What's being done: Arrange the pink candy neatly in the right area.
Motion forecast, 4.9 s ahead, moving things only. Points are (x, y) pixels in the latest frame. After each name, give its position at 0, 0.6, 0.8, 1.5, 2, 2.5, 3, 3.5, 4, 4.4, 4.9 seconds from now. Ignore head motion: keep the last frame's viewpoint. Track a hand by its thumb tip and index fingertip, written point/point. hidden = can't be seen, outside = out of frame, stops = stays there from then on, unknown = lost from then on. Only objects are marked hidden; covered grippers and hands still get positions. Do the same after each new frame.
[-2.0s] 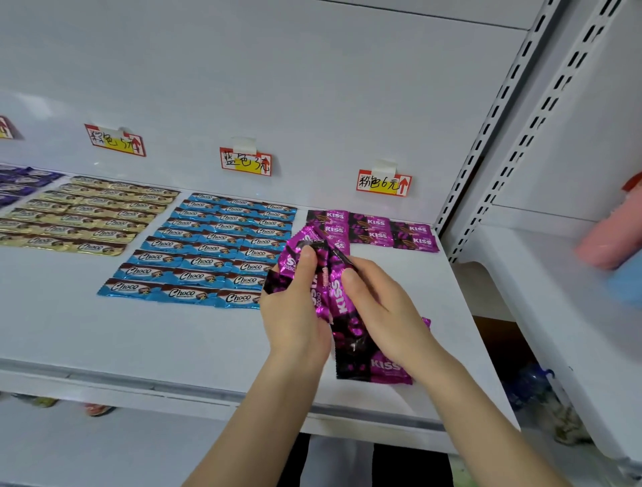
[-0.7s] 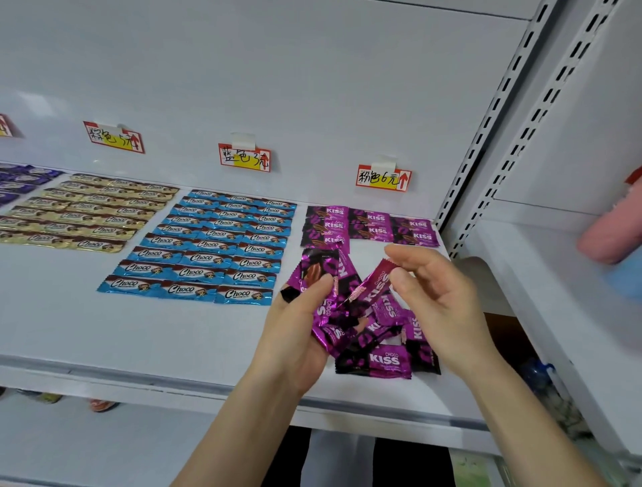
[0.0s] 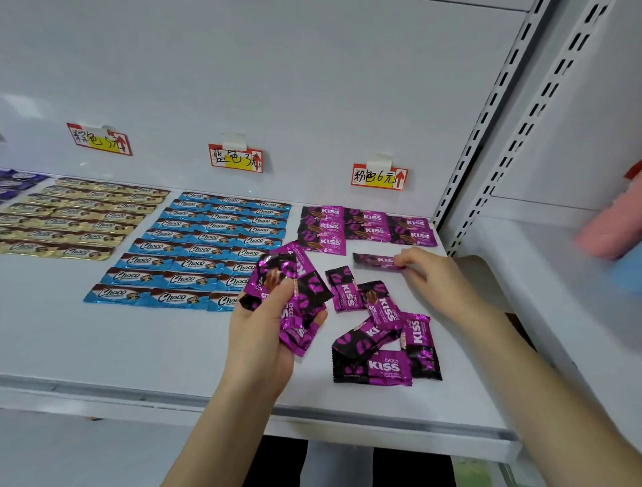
first bunch of pink KISS candies: (288, 291) (302, 300) (301, 299) (301, 299) (314, 295) (325, 310) (323, 304) (323, 301) (318, 303) (311, 304) (311, 305)
pink KISS candy packet: (379, 262) (368, 252) (364, 248) (364, 246) (366, 246) stops
pink KISS candy packet: hidden hidden hidden hidden hidden (348, 283) (357, 301) (431, 280) (422, 271) (416, 253) (415, 249)
pink KISS candy packet: hidden hidden hidden hidden hidden hidden (336, 275) (335, 290) (329, 290) (322, 291) (321, 292)
left hand: (293, 279)/(280, 266) (309, 286)/(294, 267) (308, 286)/(295, 266) (306, 287)/(293, 269) (329, 292)/(316, 269) (358, 296)/(355, 268) (347, 285)/(350, 267) (339, 282)/(330, 268) (335, 283)/(329, 273) (327, 284)/(324, 276) (325, 286)/(323, 277)
right hand: (405, 268)/(394, 261) (368, 257)/(365, 247) (365, 254)/(363, 240) (362, 254)/(359, 243) (346, 245)/(343, 240) (352, 256)/(349, 256) (365, 288)/(364, 264) (432, 277)/(447, 292) (437, 270)/(424, 258) (414, 258)/(417, 249) (416, 257)/(415, 255)

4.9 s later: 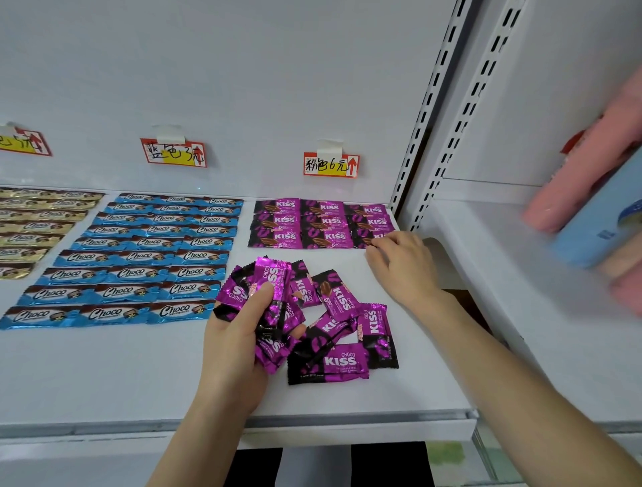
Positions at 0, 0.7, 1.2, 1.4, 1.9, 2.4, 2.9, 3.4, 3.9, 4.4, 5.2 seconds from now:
first bunch of pink KISS candies: (261, 306) (259, 306) (240, 331) (224, 342) (212, 343) (213, 343) (215, 342) (214, 342) (229, 332) (254, 322) (242, 331)
pink KISS candy packet: (271, 291) (280, 286) (288, 289) (299, 267) (267, 267) (268, 264) (265, 260) (263, 257) (272, 257) stops
pink KISS candy packet: hidden hidden hidden hidden hidden hidden hidden hidden (246, 311) (298, 255) (318, 261)
pink KISS candy packet: hidden hidden hidden hidden hidden hidden hidden hidden (220, 313) (240, 299) (234, 316)
left hand: (274, 285)/(274, 275) (280, 303)/(277, 277) (261, 307)/(260, 284) (246, 313)/(253, 303) (228, 313)/(236, 303) (225, 312)/(235, 299) (228, 311)/(235, 301) (228, 318)/(231, 299) (265, 306)/(266, 283) (280, 289)/(278, 282) (253, 294)/(256, 290)
right hand: (372, 245)/(373, 243) (350, 235)/(345, 239) (296, 279)/(301, 256) (305, 269)/(295, 249) (271, 263)/(277, 265) (277, 274)/(273, 271) (269, 267)/(264, 256) (267, 264)/(261, 252) (235, 277)/(233, 272) (303, 257)/(307, 256) (326, 255)/(332, 272)

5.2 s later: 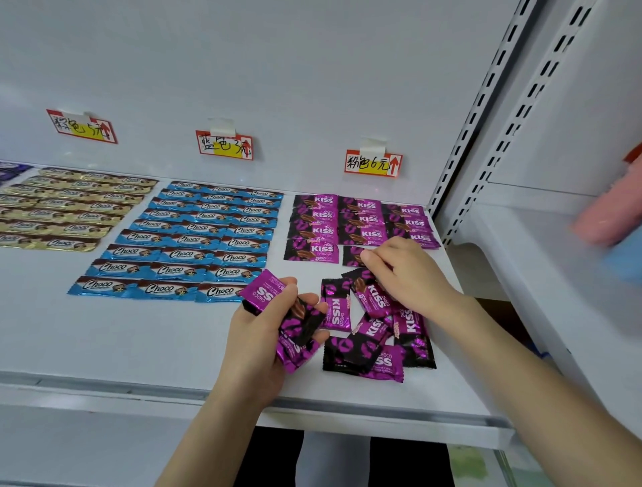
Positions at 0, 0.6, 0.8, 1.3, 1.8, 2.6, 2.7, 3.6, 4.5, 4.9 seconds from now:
first bunch of pink KISS candies: (284, 316) (287, 317) (287, 317) (312, 314) (330, 331) (321, 333) (321, 334) hidden hidden hidden
pink KISS candy packet: (277, 301) (279, 300) (281, 298) (323, 286) (371, 266) (429, 246) (421, 261) (415, 256) stops
pink KISS candy packet: hidden hidden hidden hidden hidden hidden hidden (305, 328) (308, 313) (327, 294)
left hand: (296, 282)/(298, 279) (301, 298)/(303, 281) (304, 298)/(310, 288) (344, 295)/(349, 285) (351, 283)/(371, 278) (320, 268)/(337, 286) (319, 271)/(335, 285) (306, 276)/(319, 283) (289, 267)/(312, 264) (302, 259)/(321, 263)
right hand: (364, 251)/(368, 269) (360, 256)/(355, 259) (361, 255)/(355, 261) (338, 262)/(335, 250) (383, 259)/(376, 246) (435, 238)/(441, 237) (427, 250)/(436, 249) (413, 259)/(411, 253) (402, 256)/(395, 259) (339, 306)/(339, 310)

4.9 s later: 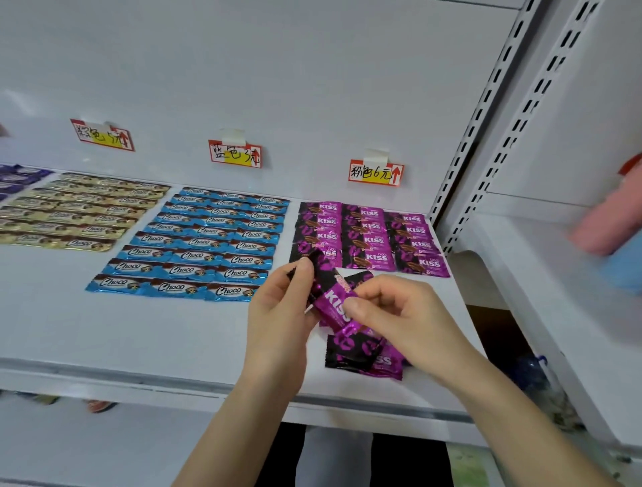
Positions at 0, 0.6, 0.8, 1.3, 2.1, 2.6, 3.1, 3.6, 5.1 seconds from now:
pink KISS candy packet: (330, 292) (427, 249) (428, 257) (409, 264) (325, 283) (310, 277) (307, 275) (318, 280) (318, 280)
second bunch of pink KISS candies: (361, 349) (373, 323) (372, 323) (353, 333) (287, 343) (286, 348) (287, 349) (286, 354) (273, 316)
left hand: (308, 260)/(325, 264) (411, 354)/(388, 279) (416, 364)/(398, 293) (377, 356)/(378, 316) (315, 371)/(311, 342) (320, 407)/(310, 345) (321, 402)/(311, 346) (319, 421)/(322, 331) (284, 288)/(284, 272)
right hand: (341, 304)/(342, 308) (447, 252)/(442, 253) (448, 258)/(441, 258) (424, 265)/(422, 269) (325, 289)/(318, 274) (313, 284)/(306, 271) (313, 283)/(304, 270) (326, 272)/(319, 254) (296, 347)/(282, 316)

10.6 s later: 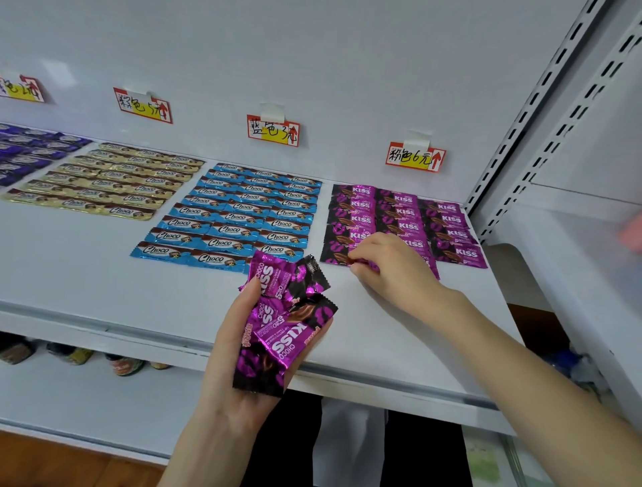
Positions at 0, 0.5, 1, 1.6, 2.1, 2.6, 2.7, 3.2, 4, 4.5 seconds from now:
second bunch of pink KISS candies: hidden hidden (320, 304) (359, 289) (354, 298) (354, 303) (352, 304) (357, 304) (355, 305) (361, 307)
pink KISS candy packet: hidden hidden (334, 315) (401, 286) (461, 317) (458, 308) (462, 305) (476, 291) (462, 273) (464, 272)
right hand: (351, 258)/(344, 251) (409, 268)/(406, 260) (415, 262)/(406, 254) (398, 294)/(412, 265) (471, 318)/(470, 310) (452, 330)/(445, 293) (457, 331)/(448, 292) (467, 311)/(470, 284) (457, 294)/(455, 268) (461, 291)/(463, 261)

